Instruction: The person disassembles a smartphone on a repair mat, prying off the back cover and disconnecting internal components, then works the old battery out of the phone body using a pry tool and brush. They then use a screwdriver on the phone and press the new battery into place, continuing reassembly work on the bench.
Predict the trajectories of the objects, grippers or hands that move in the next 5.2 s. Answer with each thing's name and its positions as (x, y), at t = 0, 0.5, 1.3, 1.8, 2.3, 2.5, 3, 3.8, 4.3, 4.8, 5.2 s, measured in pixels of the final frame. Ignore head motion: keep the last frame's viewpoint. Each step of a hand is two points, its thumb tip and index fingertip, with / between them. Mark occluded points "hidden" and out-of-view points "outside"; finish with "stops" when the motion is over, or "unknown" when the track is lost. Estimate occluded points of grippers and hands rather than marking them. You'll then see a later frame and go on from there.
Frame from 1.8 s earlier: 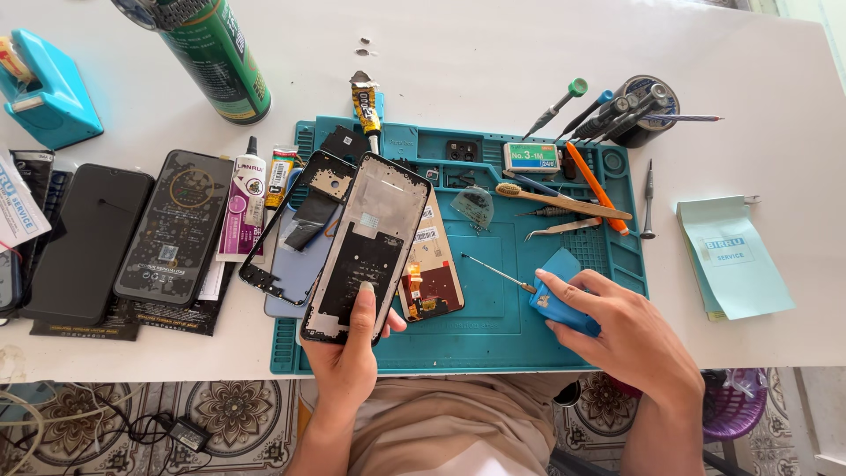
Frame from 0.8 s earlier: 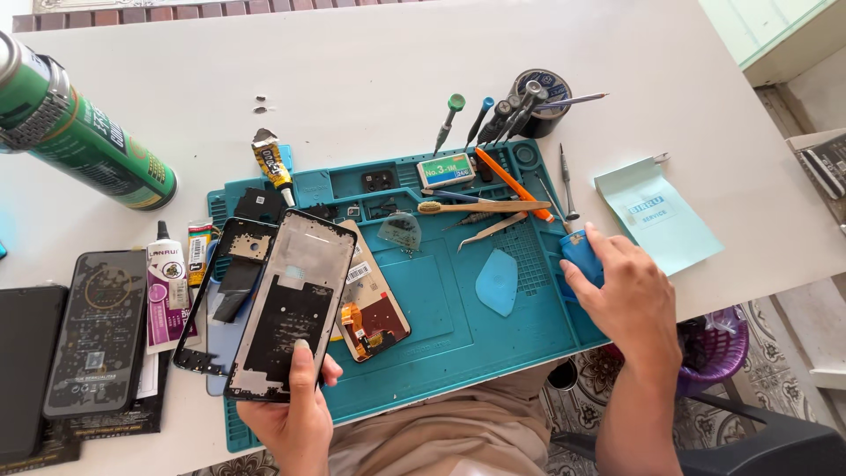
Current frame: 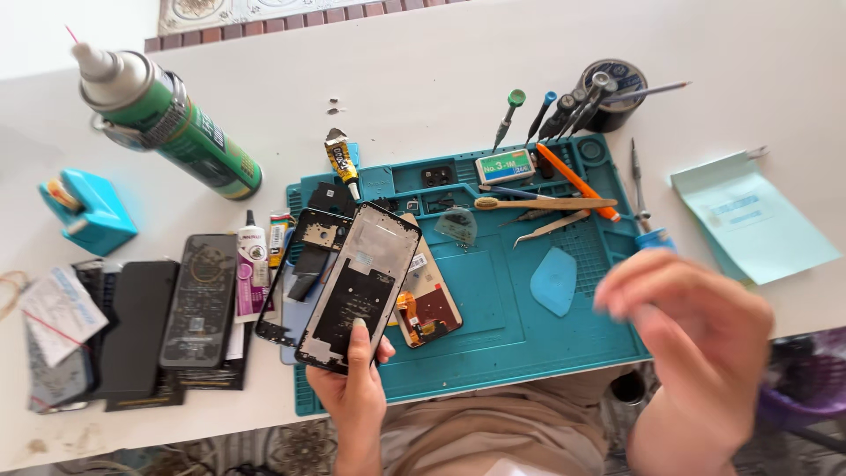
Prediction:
smartphone chassis: (360, 287) (353, 301) (361, 304) (359, 301) (393, 300) (398, 298) (442, 350) (394, 324) (395, 335) (395, 319) (416, 324)
display panel with orange flex cable: (426, 288) (426, 288) (426, 288) (426, 288) (426, 288) (429, 317) (443, 249) (472, 248) (496, 239) (476, 289) (480, 290)
left hand: (357, 326)/(358, 316) (352, 343)/(342, 325) (357, 352)/(348, 335) (383, 350)/(376, 346) (392, 340)/(348, 306) (394, 338)/(352, 305) (393, 362)/(376, 348) (413, 338)/(409, 283) (366, 364)/(378, 280) (399, 363)/(380, 282) (409, 361)/(391, 278)
right hand: (630, 313)/(613, 297) outside outside (433, 324)/(466, 281) (459, 299)/(466, 257) (432, 335)/(455, 290) (481, 282)/(487, 283) (477, 313)/(506, 268) (464, 338)/(473, 290) (455, 359)/(447, 337) (460, 354)/(458, 331)

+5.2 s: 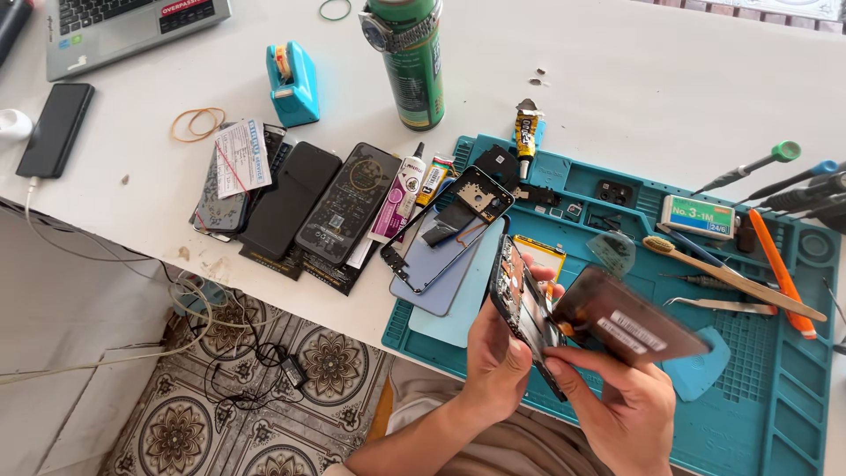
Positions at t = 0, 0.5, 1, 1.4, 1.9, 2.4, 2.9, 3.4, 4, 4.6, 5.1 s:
smartphone chassis: (526, 315) (528, 312) (533, 318) (535, 324) (519, 354) (523, 313) (523, 291) (520, 287) (556, 302) (627, 312) (583, 298)
display panel with orange flex cable: (624, 321) (619, 303) (636, 296) (668, 282) (648, 281) (749, 291) (664, 309) (617, 301) (564, 296) hidden hidden
left hand: (519, 350)/(522, 259) (525, 350)/(516, 256) (542, 354)/(521, 258) (558, 359)/(530, 267) (558, 399)/(519, 307) (527, 316)/(509, 290) (521, 306)/(500, 264) (521, 310)/(485, 257) (518, 315)/(520, 269) (539, 326)/(537, 281) (548, 318)/(552, 300)
right hand: (549, 363)/(559, 342) (553, 365)/(557, 343) (562, 370)/(566, 355) (574, 346)/(587, 337) (572, 350)/(583, 340) (682, 350)/(815, 314) (631, 364)/(660, 325) (593, 346)/(614, 300) (541, 344)/(570, 293) (657, 338)/(646, 319) (619, 333)/(640, 298)

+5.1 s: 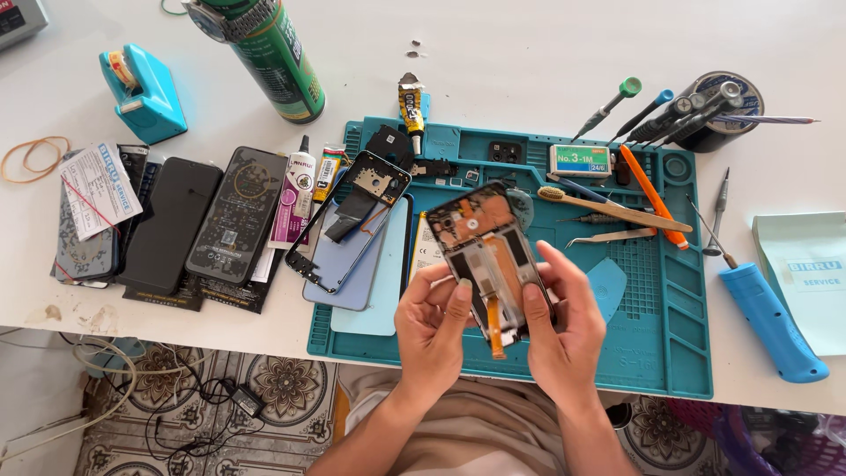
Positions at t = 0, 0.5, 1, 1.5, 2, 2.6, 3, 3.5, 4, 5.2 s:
smartphone chassis: (490, 262) (456, 257) (475, 265) (488, 283) (492, 278) (503, 283) (505, 285) (516, 292) (510, 291) (508, 290)
left hand: (462, 288)/(464, 270) (453, 287)/(435, 264) (462, 289)/(456, 258) (475, 290)/(462, 261) (494, 301)/(482, 276) (507, 309)/(495, 277) (508, 312)/(496, 278) (513, 323)/(505, 283) (515, 319)/(494, 279) (515, 322)/(502, 287)
right hand: (528, 287)/(540, 249) (467, 322)/(479, 288) (471, 315)/(474, 273) (484, 327)/(501, 280) (501, 324)/(485, 278) (493, 331)/(497, 275) (501, 328)/(506, 273) (515, 335)/(514, 281) (490, 330)/(536, 266) (497, 330)/(513, 268)

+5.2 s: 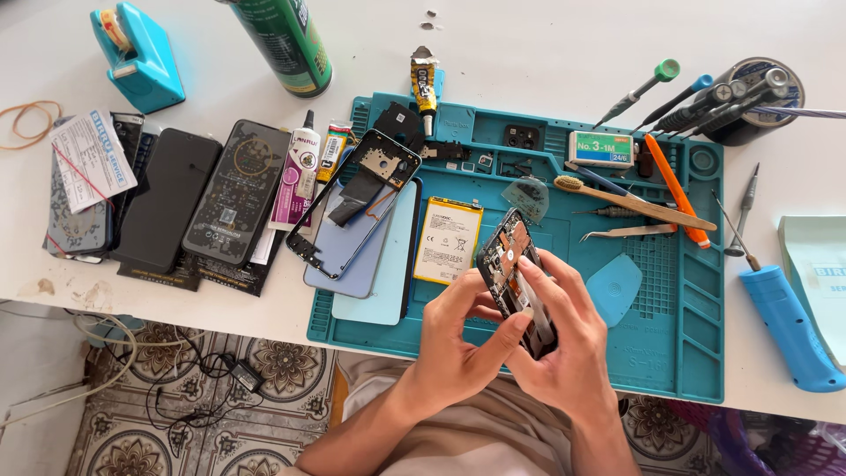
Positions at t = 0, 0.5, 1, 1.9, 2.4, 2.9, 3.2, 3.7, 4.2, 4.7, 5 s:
smartphone chassis: (518, 282) (503, 269) (497, 268) (504, 263) (497, 266) (492, 265) (487, 266) (492, 277) (555, 300) (525, 305) (521, 306)
left hand: (524, 316)/(512, 278) (497, 291)/(496, 262) (489, 289)/(471, 248) (483, 281)/(483, 257) (468, 276)/(489, 266) (472, 279)/(460, 244) (466, 279)/(445, 238) (476, 285)/(442, 230) (498, 314)/(470, 248) (502, 330)/(503, 293) (503, 326)/(503, 289)
right hand: (504, 322)/(524, 260) (496, 314)/(527, 269) (489, 331)/(493, 330) (507, 303)/(514, 301) (503, 312)/(504, 308) (485, 341)/(481, 332) (496, 321)/(515, 298) (496, 334)/(531, 302) (540, 351)/(583, 282) (527, 381)/(545, 305) (526, 384)/(541, 306)

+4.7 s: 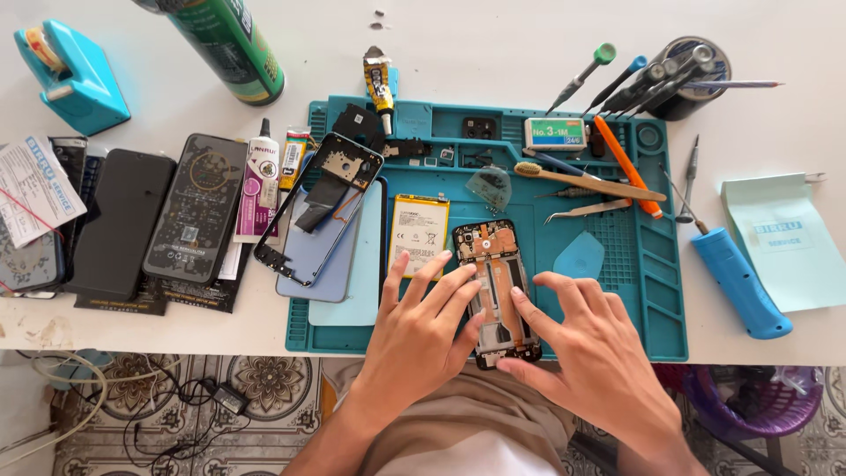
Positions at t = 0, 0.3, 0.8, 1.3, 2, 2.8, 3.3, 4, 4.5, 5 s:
smartphone chassis: (497, 292) (495, 293) (479, 278) (477, 274) (530, 306) (519, 300) (521, 309) stops
yellow-edged phone battery: (418, 233) (418, 233) (418, 233) (418, 233) (418, 233) (418, 233) (418, 233) (417, 242) (430, 252) (566, 283)
black plastic phone frame: (319, 209) (319, 209) (319, 209) (319, 209) (319, 209) (319, 209) (319, 209) (319, 187) (335, 195) (335, 195)
left hand: (477, 318)/(475, 282) (478, 314)/(474, 278) (489, 327)/(470, 304) (460, 313)/(466, 275) (458, 303)/(454, 258) (484, 337)/(477, 268) (432, 291)/(431, 192) (435, 268)/(436, 191) (448, 250)/(431, 226) (538, 284)/(510, 275)
right hand: (506, 364)/(516, 290) (505, 368)/(512, 291) (492, 364)/(499, 317) (453, 344)/(495, 260) (579, 361)/(533, 305) (580, 274)/(574, 239) (593, 255)/(603, 230) (579, 256)/(594, 226) (584, 258)/(596, 229) (567, 294)/(582, 254)

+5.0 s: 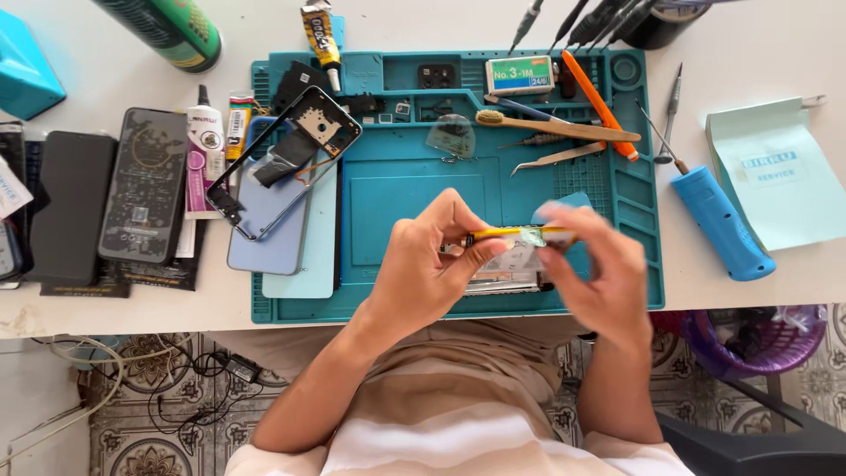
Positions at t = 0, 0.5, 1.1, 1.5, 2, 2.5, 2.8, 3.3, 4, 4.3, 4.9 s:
smartphone chassis: (502, 274) (470, 263) (449, 224) (444, 240) (448, 225) stops
yellow-edged phone battery: (518, 238) (519, 229) (592, 232) (473, 217) (508, 168) (473, 218) (465, 220) stops
left hand: (503, 240)/(475, 232) (463, 300)/(443, 194) (435, 261)/(424, 190) (463, 274)/(415, 182) (454, 274)/(438, 244) (453, 282)/(442, 262) (456, 282)/(439, 266) (460, 265)/(409, 184) (459, 259)/(421, 199) (454, 251)/(406, 203) (446, 239)/(409, 208)
right hand: (538, 248)/(551, 205) (554, 223)/(560, 200) (618, 240)/(633, 218) (503, 215)/(500, 194) (544, 166)/(550, 157) (503, 199)/(498, 183) (488, 199)/(487, 180) (472, 230)/(476, 192) (472, 230)/(479, 208) stops

